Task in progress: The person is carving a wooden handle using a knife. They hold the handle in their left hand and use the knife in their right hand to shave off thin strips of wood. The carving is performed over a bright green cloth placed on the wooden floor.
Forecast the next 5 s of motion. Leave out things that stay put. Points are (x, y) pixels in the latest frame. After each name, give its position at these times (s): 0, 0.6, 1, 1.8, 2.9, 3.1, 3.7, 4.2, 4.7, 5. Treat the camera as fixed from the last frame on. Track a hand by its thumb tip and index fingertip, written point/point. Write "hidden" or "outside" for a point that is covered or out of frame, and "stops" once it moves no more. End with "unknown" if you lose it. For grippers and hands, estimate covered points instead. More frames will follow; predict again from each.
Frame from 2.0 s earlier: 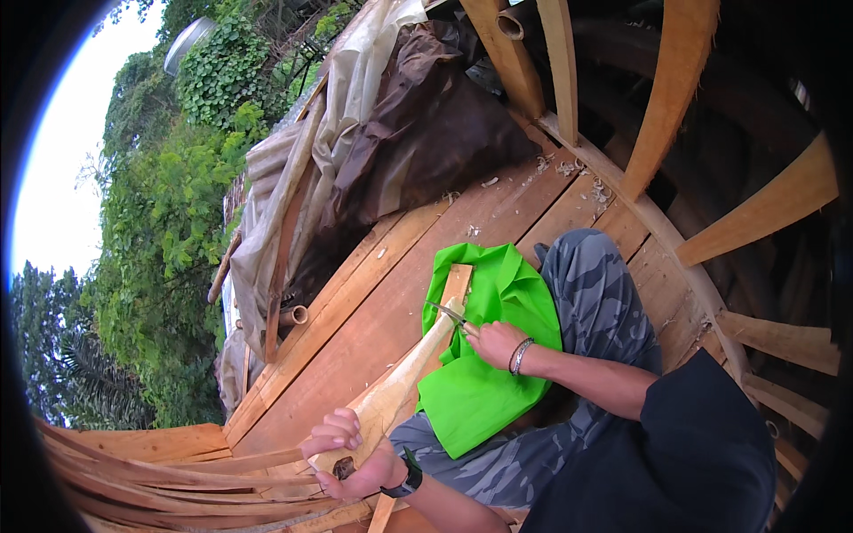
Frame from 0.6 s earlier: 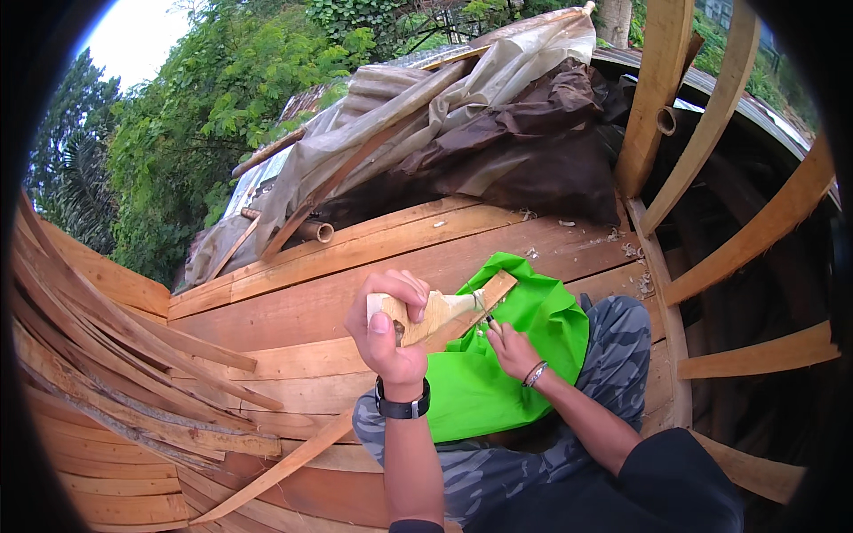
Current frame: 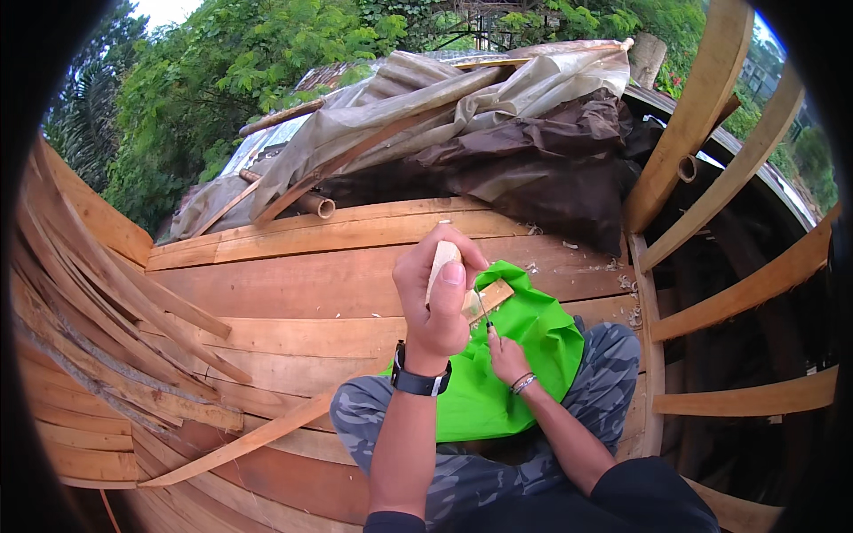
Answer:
pale paddle-shaped wooden handle: (449, 266) (437, 313) (460, 308) (453, 314) (469, 313) (474, 314) (476, 317) (459, 323) (500, 322) (493, 314)
carving knife: (485, 314) (477, 287) (482, 316) (463, 297) (461, 309) (472, 314) (475, 305) (476, 317) (473, 316) (469, 314)
left hand: (456, 262)/(474, 265) (413, 292)/(438, 290) (423, 295)/(447, 291) (404, 307)/(430, 301) (392, 313)/(422, 304) (391, 312)/(422, 306) (385, 318)/(418, 314) (362, 326)/(398, 316) (426, 336)/(448, 324) (406, 327)/(434, 316)
right hand: (488, 336)/(497, 346) (483, 319)/(484, 330) (490, 333)/(494, 344) (471, 325)/(478, 330) (467, 326)/(476, 330) (474, 330)/(483, 337) (481, 321)/(480, 338) (475, 334)/(482, 342) (469, 338)/(476, 338) (473, 330)/(479, 338)

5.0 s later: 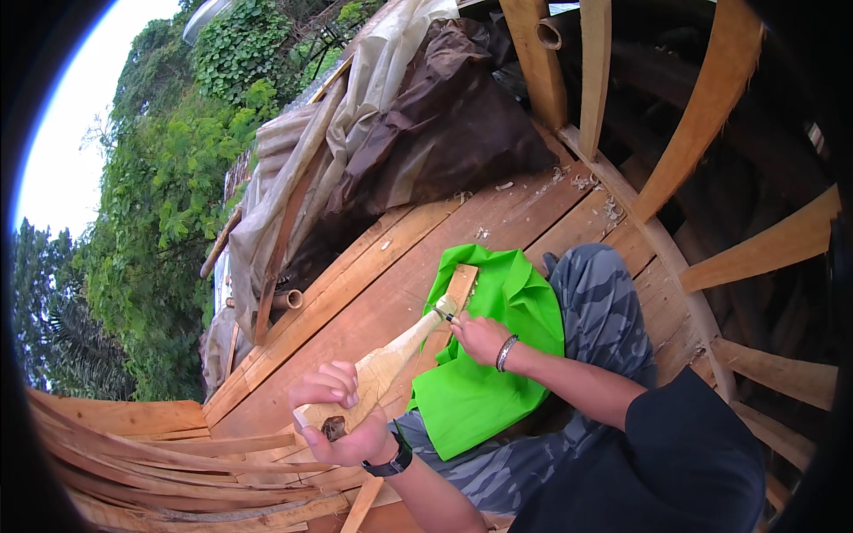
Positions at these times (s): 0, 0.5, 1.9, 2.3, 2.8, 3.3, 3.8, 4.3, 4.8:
pale paddle-shaped wooden handle: (382, 366) (385, 369) (394, 366) (385, 370) (389, 372) (390, 373) (374, 384) (383, 377) (394, 378)
carving knife: (444, 314) (449, 305) (459, 308) (456, 308) (462, 314) (450, 302) (430, 330) (459, 312) (455, 302)
left hand: (302, 428)/(332, 399) (307, 434)/(338, 404) (309, 430)/(340, 399) (304, 432)/(333, 400) (310, 441)/(340, 414) (318, 443)/(344, 414) (301, 444)/(328, 416) (300, 441)/(329, 415) (315, 443)/(343, 414)
right hand: (454, 328)/(468, 329) (461, 318)/(475, 320) (469, 324)/(482, 322) (468, 324)/(480, 321) (476, 332)/(488, 335) (464, 322)/(477, 326) (447, 338)/(461, 334) (474, 331)/(486, 331) (472, 316)/(482, 337)

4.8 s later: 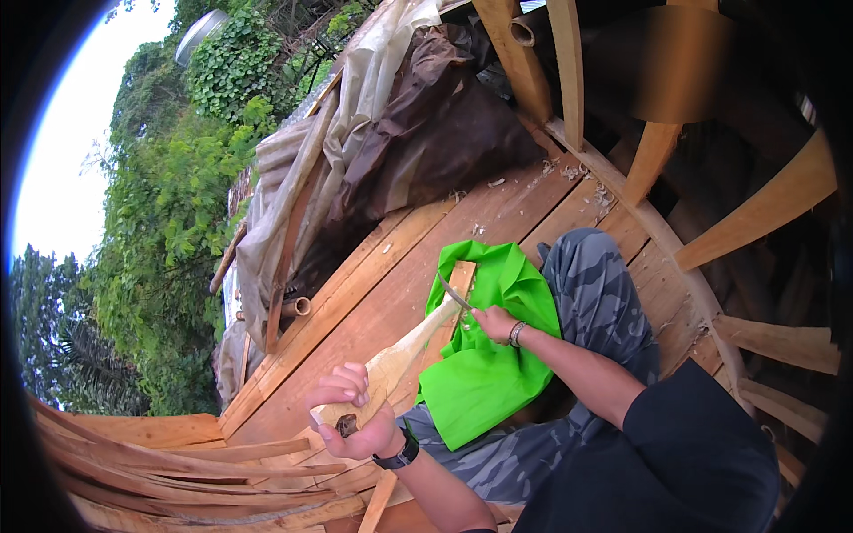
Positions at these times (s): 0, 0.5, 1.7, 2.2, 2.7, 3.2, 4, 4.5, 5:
pale paddle-shaped wooden handle: (392, 364) (387, 372) (389, 368) (382, 380) (392, 362) (383, 374) (377, 374) (383, 370) (388, 375)
carving knife: (457, 298) (462, 304) (460, 307) (435, 327) (470, 301) (458, 311) (427, 332) (460, 316) (454, 308)
left hand: (319, 426)/(345, 400) (309, 434)/(335, 410) (315, 436)/(340, 412) (310, 441)/(335, 417) (311, 427)/(340, 401) (305, 436)/(330, 412) (315, 445)/(336, 422) (315, 442)/(340, 415) (326, 442)/(349, 416)
right hand: (474, 311)/(485, 331) (473, 322)/(476, 321) (466, 321)/(481, 325) (451, 339)/(465, 335) (481, 312)/(493, 309) (466, 332)/(479, 327) (453, 347)/(464, 339) (474, 332)/(487, 330) (467, 326)/(482, 340)

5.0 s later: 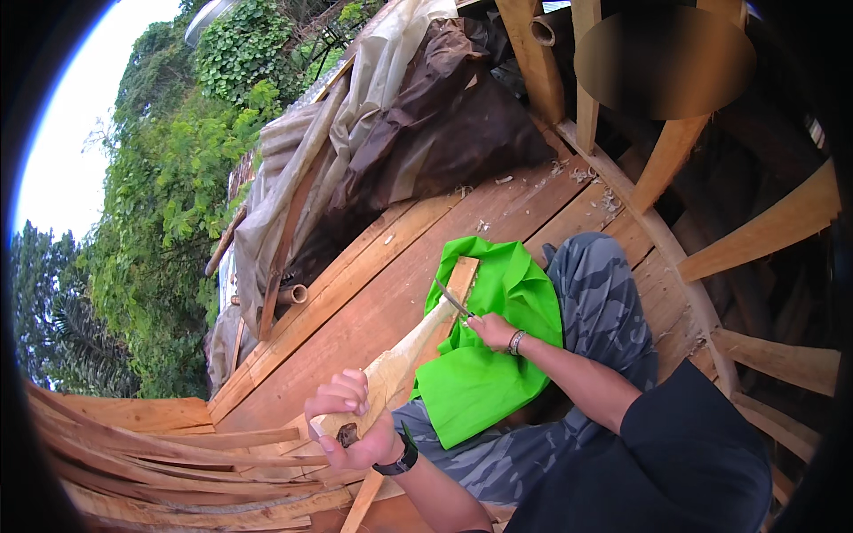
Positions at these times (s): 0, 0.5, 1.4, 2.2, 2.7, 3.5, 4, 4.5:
pale paddle-shaped wooden handle: (391, 369) (391, 370) (384, 367) (392, 369) (395, 370) (376, 380) (385, 375) (384, 373)
carving knife: (454, 302) (460, 300) (441, 311) (453, 302) (462, 306) (432, 331) (461, 314) (461, 307)
left hand: (323, 437)/(347, 410) (320, 438)/(344, 409) (305, 436)/(333, 412) (319, 437)/(346, 409) (321, 441)/(345, 412) (304, 447)/(327, 423) (306, 449)/(331, 420) (301, 445)/(328, 420)
right hand: (467, 321)/(481, 336) (466, 314)/(480, 313) (456, 329)/(469, 325) (465, 318)/(478, 337) (469, 322)/(482, 323) (454, 349)/(467, 345) (467, 332)/(483, 334) (476, 323)/(486, 319)

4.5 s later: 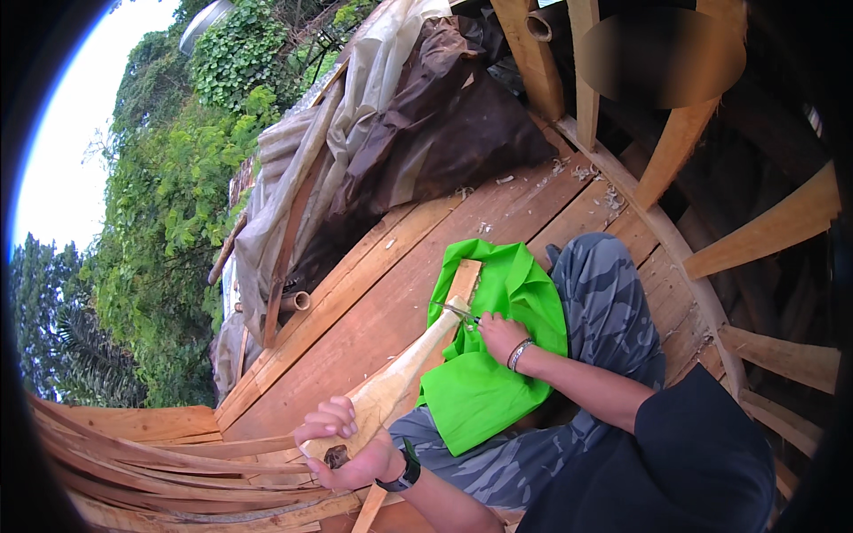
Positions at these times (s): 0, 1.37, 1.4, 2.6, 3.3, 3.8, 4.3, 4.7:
pale paddle-shaped wooden handle: (385, 388) (379, 400) (382, 396) (379, 408) (346, 358) (336, 346) (342, 370) (351, 375)
carving knife: (464, 313) (437, 338) (446, 326) (427, 345) (457, 312) (447, 315) (424, 338) (459, 319)
left hand: (304, 462)/(331, 437) (304, 463)/(326, 439) (305, 463)/(327, 438) (306, 470)/(327, 446) (243, 388)/(274, 374) (231, 354)/(261, 343) (241, 398)/(270, 383) (249, 409)/(278, 392)
right hand: (480, 329)/(489, 323) (469, 333)/(484, 331) (472, 331)/(487, 329) (445, 357)/(458, 352) (466, 324)/(480, 324) (460, 329)/(477, 348) (446, 349)/(456, 343) (470, 330)/(484, 333)

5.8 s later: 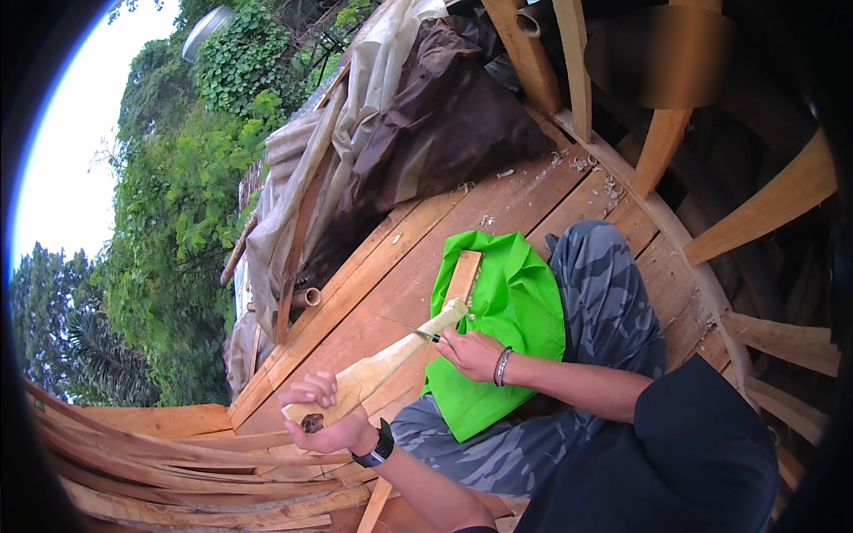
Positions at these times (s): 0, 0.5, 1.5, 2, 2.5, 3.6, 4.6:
pale paddle-shaped wooden handle: (368, 373) (376, 363) (358, 357) (360, 351) hidden (366, 369) (366, 373)
carving knife: (421, 334) (469, 301) (439, 317) (464, 306) (462, 311) (458, 315) (447, 318)
left hand: (284, 420)/(310, 401) (284, 413)/(310, 395) (278, 407)/(303, 386) (277, 397)/(303, 379) unknown
right hand: (441, 347)/(454, 341) (478, 317)/(487, 312) (455, 333)/(468, 327) (474, 321)/(486, 321) (471, 329)/(485, 330) (461, 330)/(474, 326) (464, 333)/(473, 328)

